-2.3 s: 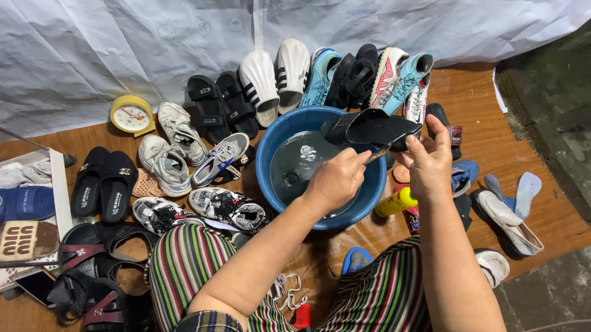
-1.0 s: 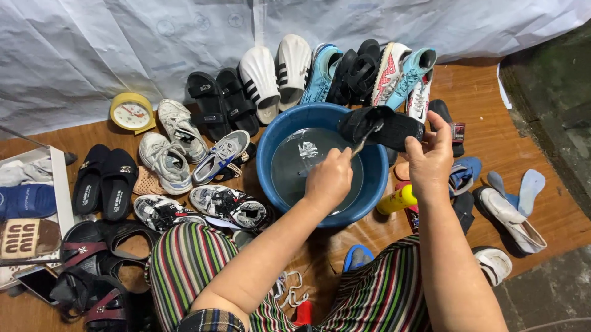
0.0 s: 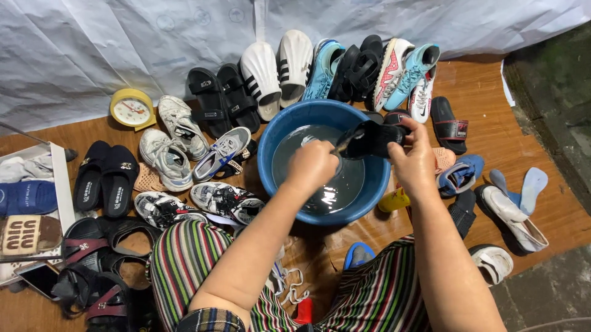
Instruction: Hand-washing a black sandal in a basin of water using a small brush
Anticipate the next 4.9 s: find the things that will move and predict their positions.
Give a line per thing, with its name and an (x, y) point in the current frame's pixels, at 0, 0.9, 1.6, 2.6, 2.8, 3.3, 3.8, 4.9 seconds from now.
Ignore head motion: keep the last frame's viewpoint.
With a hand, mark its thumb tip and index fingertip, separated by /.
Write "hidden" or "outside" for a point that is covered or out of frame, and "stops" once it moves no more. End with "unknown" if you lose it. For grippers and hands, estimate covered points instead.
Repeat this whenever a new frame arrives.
black slide sandal: (373, 139) (389, 135) (371, 141) (369, 127) (359, 128) (357, 131) (363, 132) (378, 130)
small scrubbing brush: (342, 145) (316, 148) (354, 152) (349, 153) (341, 155) (339, 153) (318, 139) (306, 133)
left hand: (329, 158)/(330, 154) (309, 161)/(307, 154) (344, 174)/(345, 157) (340, 171)/(340, 157) (339, 170)/(336, 155) (335, 169)/(331, 156) (303, 150)/(308, 141) (295, 136)/(287, 134)
right hand: (391, 144)/(405, 119) (418, 139)/(434, 114) (393, 146)/(406, 120) (383, 148)/(397, 117) (367, 156)/(377, 126) (368, 154)/(377, 125) (398, 143)/(408, 118) (434, 139)/(444, 120)

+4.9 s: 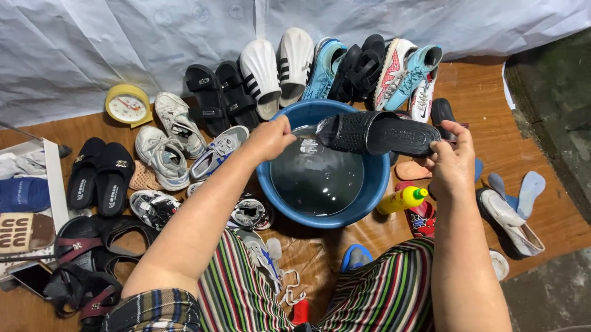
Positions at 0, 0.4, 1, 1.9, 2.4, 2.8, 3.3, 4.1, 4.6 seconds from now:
black slide sandal: (379, 134) (374, 133) (371, 135) (372, 136) (375, 132) (375, 133) (381, 128) (378, 136) (382, 148)
small scrubbing brush: (306, 136) (308, 135) (300, 135) (297, 136) (300, 129) (305, 143) (300, 131) (296, 130) (295, 183)
left hand: (294, 139)/(286, 136) (297, 139)/(289, 137) (291, 136)/(282, 135) (281, 144)/(276, 140) (285, 138)/(280, 137) (291, 146)/(286, 144) (283, 137)/(278, 137) (279, 136)/(274, 135) (288, 177)/(283, 180)
right hand: (436, 145)/(445, 126) (428, 144)/(440, 124) (429, 144)/(441, 124) (429, 146)/(442, 126) (432, 145)/(445, 125) (430, 145)/(444, 126) (434, 143)/(450, 125) (429, 146)/(444, 125) (423, 147)/(428, 124)

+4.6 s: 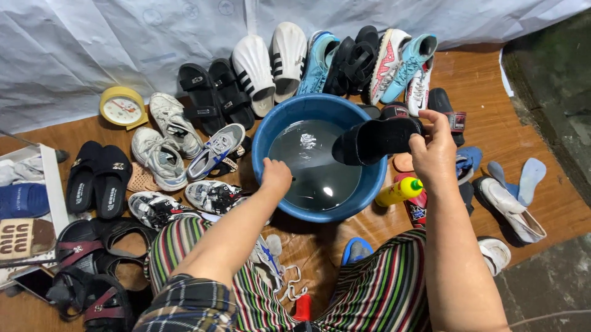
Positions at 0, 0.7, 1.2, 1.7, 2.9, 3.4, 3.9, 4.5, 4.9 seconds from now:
black slide sandal: (377, 140) (381, 137) (386, 128) (385, 124) (376, 122) (381, 123) stops
small scrubbing brush: (293, 179) (301, 136) (332, 154) (331, 143) (339, 148) (346, 154) (340, 146) (329, 143) (329, 140)
left hand: (285, 173)/(281, 176) (293, 145)/(292, 141) (329, 173)/(325, 156) (325, 171)/(321, 156) (336, 176)/(332, 152) (340, 179)/(338, 156) (334, 176)/(331, 154) (314, 168)/(317, 152) (313, 166)/(316, 149)
right hand: (418, 137)/(422, 114) (421, 133)/(427, 117) (427, 124)/(430, 118) (428, 125)/(430, 118) (418, 122)/(421, 124) (420, 121)/(426, 125) (419, 124)/(418, 118) (421, 140)/(428, 115) (423, 142)/(420, 122)

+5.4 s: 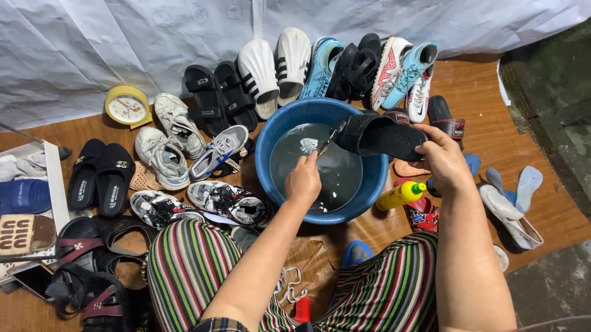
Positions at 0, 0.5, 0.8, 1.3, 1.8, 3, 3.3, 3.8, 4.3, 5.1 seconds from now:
small scrubbing brush: (328, 142) (326, 141) (333, 142) (327, 147) (330, 149) (328, 142) (328, 140) (325, 143) (372, 144) (351, 144)
left hand: (314, 167)/(316, 153) (314, 165)/(316, 150) (320, 165)/(324, 150) (315, 166)/(317, 155) (316, 169)/(319, 159) (300, 187)/(300, 190) (319, 158)/(319, 150) (311, 159)/(312, 152) (351, 162)/(355, 153) (333, 159)/(335, 149)
right hand: (419, 149)/(415, 126) (421, 151)/(416, 125) (420, 150)/(414, 122) (418, 150)/(408, 124) (416, 145)/(402, 122) (427, 143)/(421, 118) (428, 142)/(423, 116) (428, 140)/(420, 117) (413, 143)/(430, 105) (411, 146)/(427, 110)

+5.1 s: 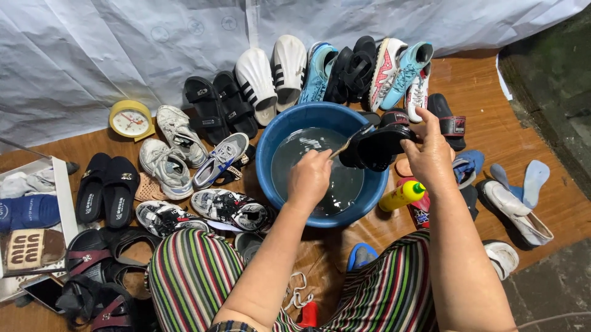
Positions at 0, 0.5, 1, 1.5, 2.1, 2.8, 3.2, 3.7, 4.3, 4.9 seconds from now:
black slide sandal: (377, 146) (377, 149) (373, 143) (373, 139) (383, 137) (380, 137) (384, 134) (383, 133) (386, 130) (386, 129)
small scrubbing brush: (345, 146) (360, 148) (350, 144) (336, 141) (311, 143) (335, 136) (324, 139) (330, 140) (342, 147) (344, 152)
left hand: (329, 161)/(330, 152) (345, 164)/(346, 154) (335, 162)/(337, 152) (322, 157)/(323, 151) (304, 160)/(304, 154) (323, 154)/(324, 145) (314, 160)/(314, 153) (323, 163)/(320, 150) (335, 168)/(331, 153) (338, 175)/(332, 157)
right hand: (406, 144)/(418, 109) (400, 144)/(418, 108) (410, 140)/(421, 111) (414, 136)/(419, 111) (421, 133)/(425, 113) (418, 133)/(420, 114) (429, 129)/(437, 114) (428, 129)/(438, 116) stops

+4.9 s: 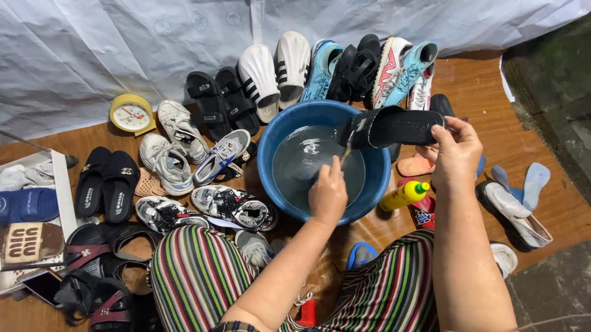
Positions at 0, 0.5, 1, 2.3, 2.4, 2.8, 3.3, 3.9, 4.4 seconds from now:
small scrubbing brush: (347, 150) (334, 156) (338, 155) (342, 143) (341, 146) (343, 146) (346, 148) (341, 155) (339, 154)
left hand: (340, 173)/(335, 156) (329, 174)/(326, 161) (333, 172)/(334, 163) (331, 163)/(333, 148) (328, 166)/(330, 152) (334, 169)/(334, 152) (338, 175)/(337, 155) stops
right hand: (435, 126)/(446, 118) (438, 129)/(453, 115) (417, 144)/(417, 128) (419, 145)/(421, 123) (420, 146)/(425, 122) (413, 140)/(422, 127) (410, 137)/(420, 128) (410, 138)/(419, 132) (406, 138)/(416, 132)

